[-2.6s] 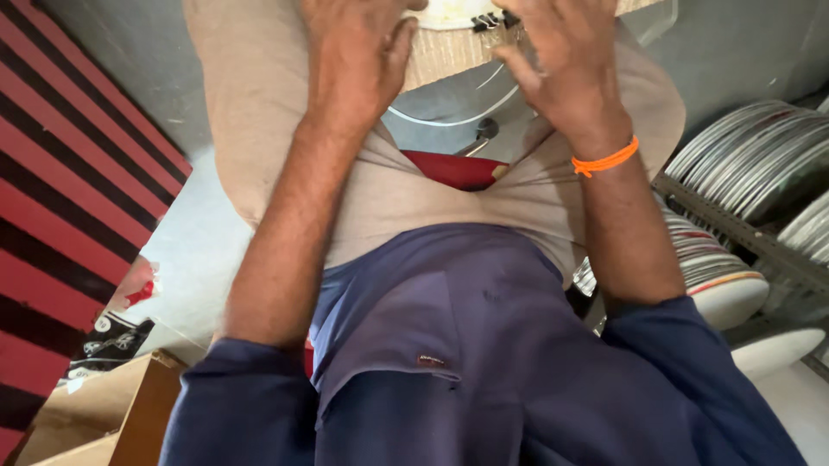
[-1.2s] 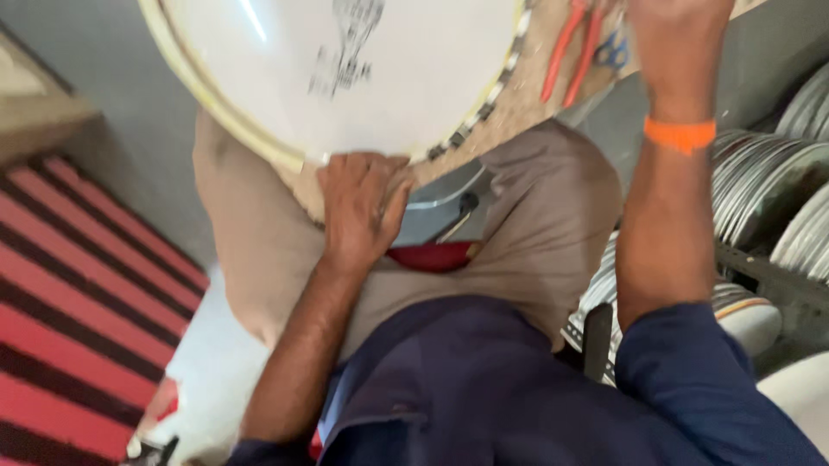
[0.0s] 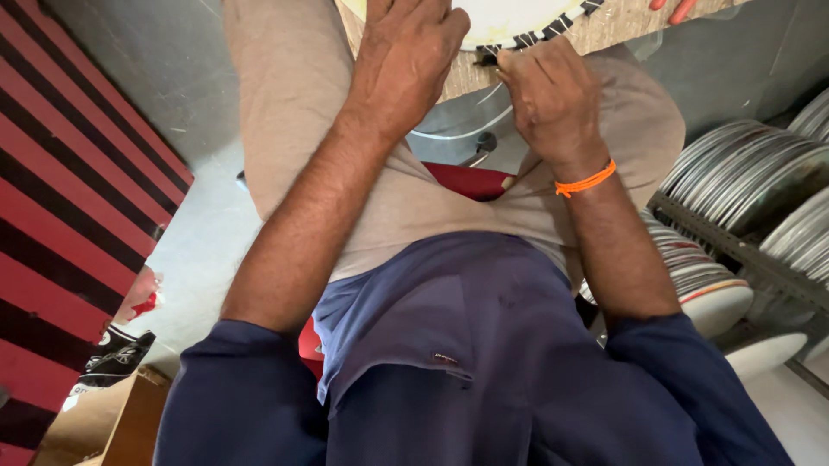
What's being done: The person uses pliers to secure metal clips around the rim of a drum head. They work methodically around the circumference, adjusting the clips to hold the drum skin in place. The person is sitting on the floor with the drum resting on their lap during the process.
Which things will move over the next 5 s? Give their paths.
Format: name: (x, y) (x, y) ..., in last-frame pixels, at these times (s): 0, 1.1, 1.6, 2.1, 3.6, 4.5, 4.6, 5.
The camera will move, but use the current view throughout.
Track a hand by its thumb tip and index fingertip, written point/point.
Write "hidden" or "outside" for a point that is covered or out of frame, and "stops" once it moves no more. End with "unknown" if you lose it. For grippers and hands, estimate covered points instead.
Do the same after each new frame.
round white drum head: (499, 16) outside outside outside (491, 27) outside outside outside
black binder clip: (488, 56) (532, 42) stops
black binder clip: hidden hidden hidden hidden (512, 34) (539, 31) stops
left hand: (446, 41)/(448, 38) (437, 73)/(438, 76) (456, 74)/(453, 73) (491, 104)/(482, 68) (473, 44)/(474, 27) (453, 73)/(451, 81) (455, 73)/(454, 80) (463, 66)/(466, 62)
right hand: (503, 63)/(507, 60) (720, 32)/(734, 23) outside outside (520, 75)/(530, 41) unknown

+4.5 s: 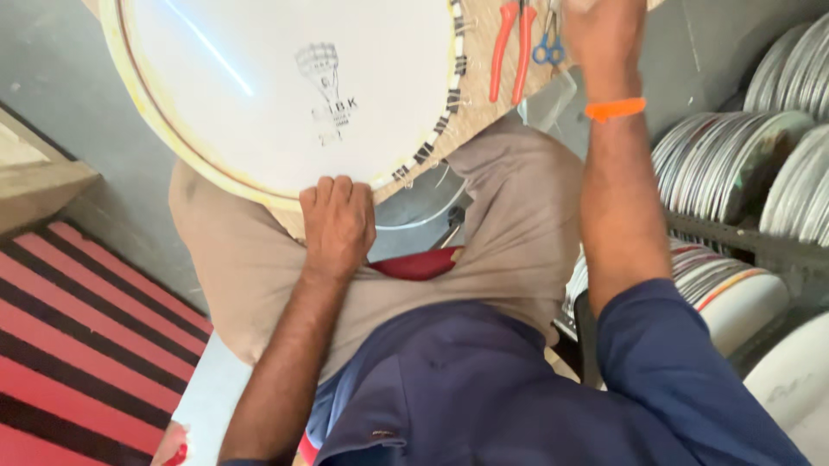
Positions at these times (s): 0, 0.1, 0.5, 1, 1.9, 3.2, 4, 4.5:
round white drum head: (282, 65) (277, 53) (265, 15) (276, 90) (383, 157) (375, 157) (367, 147) (358, 142)
left hand: (366, 196)/(365, 203) (367, 195)/(366, 202) (370, 189)/(369, 187) (398, 215)/(384, 185) (369, 177)/(372, 171) unknown

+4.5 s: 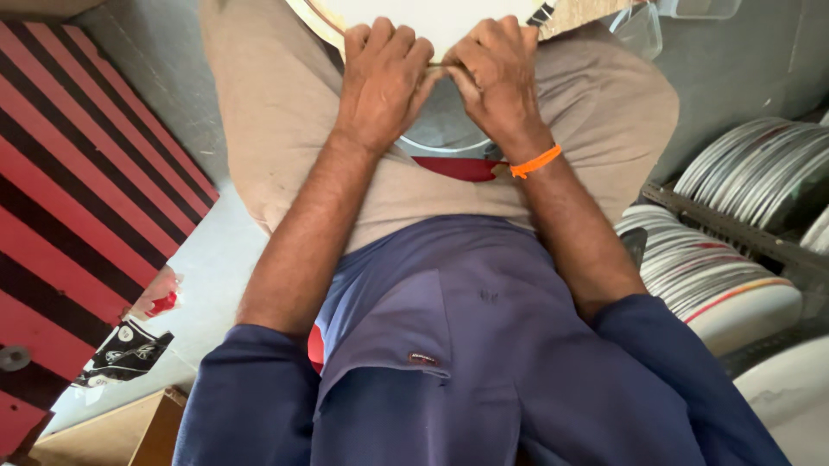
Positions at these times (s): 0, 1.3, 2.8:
round white drum head: (434, 19) outside outside
left hand: (438, 75)/(426, 60) (406, 51)/(404, 47) (462, 123)/(455, 140)
right hand: (444, 69)/(448, 62) outside (545, 167)/(555, 88)

